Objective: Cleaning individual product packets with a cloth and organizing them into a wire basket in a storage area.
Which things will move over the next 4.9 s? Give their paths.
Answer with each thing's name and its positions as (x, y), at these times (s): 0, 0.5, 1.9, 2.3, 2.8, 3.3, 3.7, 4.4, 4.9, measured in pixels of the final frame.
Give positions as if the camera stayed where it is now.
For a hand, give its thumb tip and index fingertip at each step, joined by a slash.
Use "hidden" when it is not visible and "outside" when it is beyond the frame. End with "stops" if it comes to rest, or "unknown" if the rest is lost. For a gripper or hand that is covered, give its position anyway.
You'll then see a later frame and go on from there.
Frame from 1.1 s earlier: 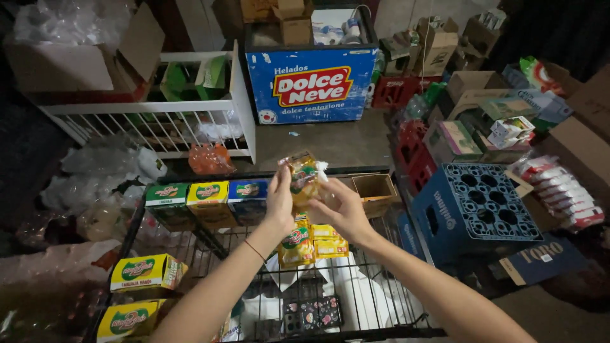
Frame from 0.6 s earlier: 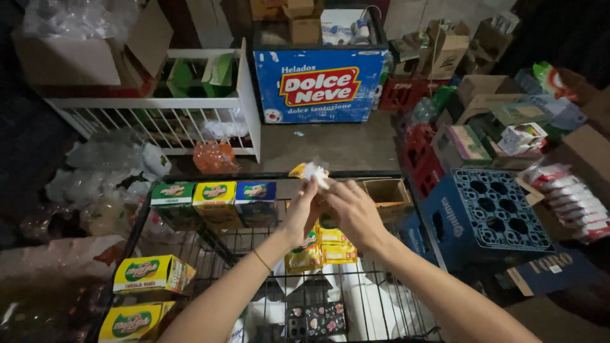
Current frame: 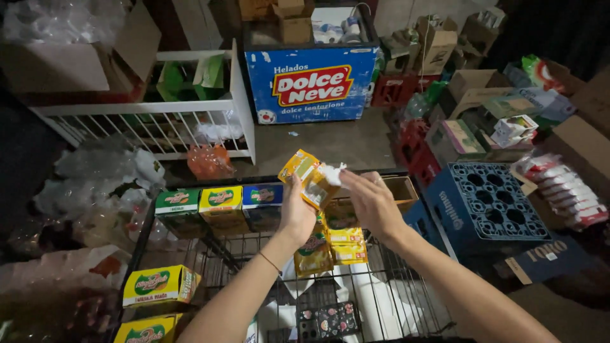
yellow drink-mix packet: (309, 178) (304, 175) (322, 185) (322, 183) (328, 196) (322, 183) (333, 187) (306, 175) (303, 172)
white wiping cloth: (332, 174) (318, 194) (328, 182) (321, 199) (332, 180) (327, 188) (360, 184) (367, 175) (332, 198)
left hand: (295, 170)/(299, 165) (280, 172)/(306, 166) (301, 174)/(326, 168) (296, 188)/(298, 172) (299, 175)/(335, 165) (293, 179)/(326, 166) (339, 186)/(327, 172) (289, 171)/(285, 171) (295, 172)/(291, 174)
right hand: (351, 189)/(338, 179) (334, 211)/(311, 198) (357, 204)/(333, 170) (330, 214)/(310, 194) (353, 207)/(334, 172) (327, 213)/(328, 175) (345, 187)/(346, 179) (368, 166)/(373, 163) (325, 214)/(316, 211)

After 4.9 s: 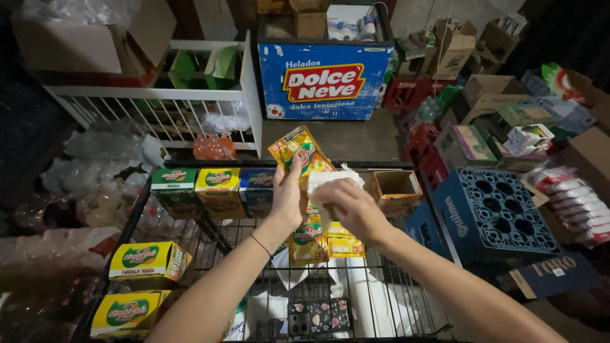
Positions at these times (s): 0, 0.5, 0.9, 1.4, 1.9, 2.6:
yellow drink-mix packet: (303, 159) (310, 156) (306, 153) (313, 155) (328, 161) (333, 169)
white wiping cloth: (331, 186) (330, 189) (338, 180) (323, 183) (327, 174) (346, 183)
left hand: (295, 158)/(291, 162) (297, 161)/(300, 155) (291, 155)/(300, 150) (301, 158)/(313, 156) (305, 159)/(331, 160) (300, 163)/(336, 172)
right hand: (322, 203)/(313, 198) (338, 189)/(328, 183) (330, 200)/(307, 185) (334, 206)/(307, 192) (332, 202)/(311, 185) (338, 204)/(312, 182)

